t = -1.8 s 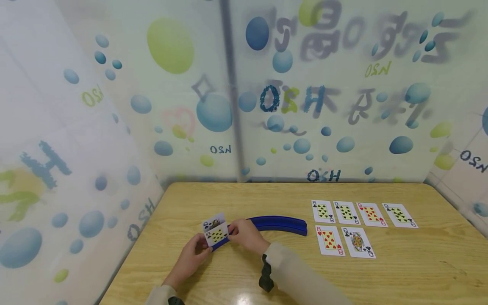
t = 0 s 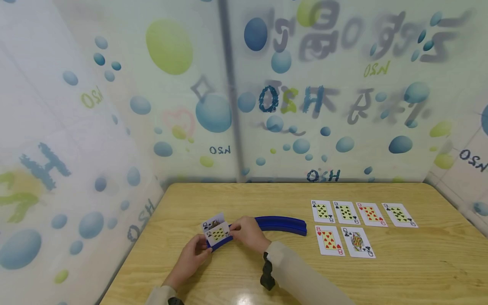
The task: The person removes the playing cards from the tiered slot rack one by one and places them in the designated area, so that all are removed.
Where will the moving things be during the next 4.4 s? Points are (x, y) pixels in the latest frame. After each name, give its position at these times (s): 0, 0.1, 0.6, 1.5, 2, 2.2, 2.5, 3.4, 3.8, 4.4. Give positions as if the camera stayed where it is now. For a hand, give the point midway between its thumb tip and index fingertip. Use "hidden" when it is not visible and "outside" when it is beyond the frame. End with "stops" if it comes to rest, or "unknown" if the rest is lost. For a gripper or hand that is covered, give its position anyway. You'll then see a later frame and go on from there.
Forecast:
eight of spades playing card: (218, 234) (218, 233) (226, 224) (261, 208) (283, 205) (294, 203) (313, 201) (359, 209) (373, 215) (388, 232)
right hand: (225, 234) (225, 233) (233, 228) (267, 217) (290, 215) (299, 214) (319, 213) (367, 221) (381, 227) (400, 244)

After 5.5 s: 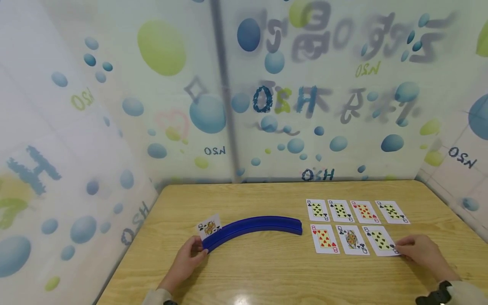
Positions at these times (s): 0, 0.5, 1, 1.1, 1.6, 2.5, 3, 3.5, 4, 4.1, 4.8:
right hand: (392, 248) (391, 248) (391, 248) (391, 248) (387, 245) (337, 227) (302, 217) (272, 215) (244, 217) (239, 217) (219, 228)

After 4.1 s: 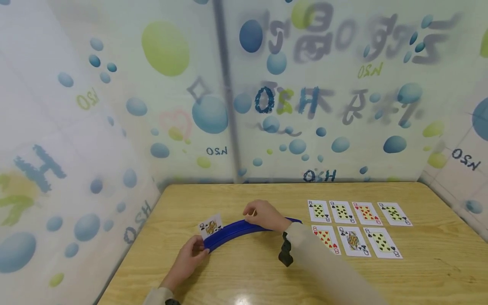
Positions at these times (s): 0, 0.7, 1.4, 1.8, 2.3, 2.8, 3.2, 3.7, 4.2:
queen of spades playing card: (211, 227) (211, 227) (212, 229) (212, 229) (216, 227) (220, 223) (230, 214) (260, 207) (288, 203)
right hand: (241, 217) (220, 227) (218, 229) (219, 228) (221, 228) (226, 224) (239, 219) (267, 212) (296, 210)

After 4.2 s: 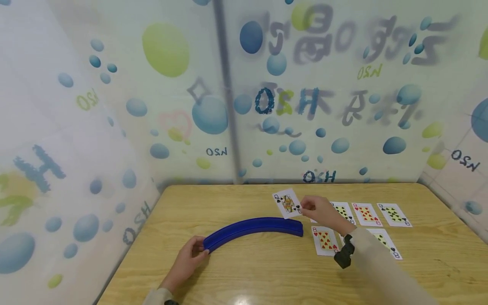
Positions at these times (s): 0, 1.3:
queen of spades playing card: (288, 203) (370, 211)
right hand: (296, 210) (382, 221)

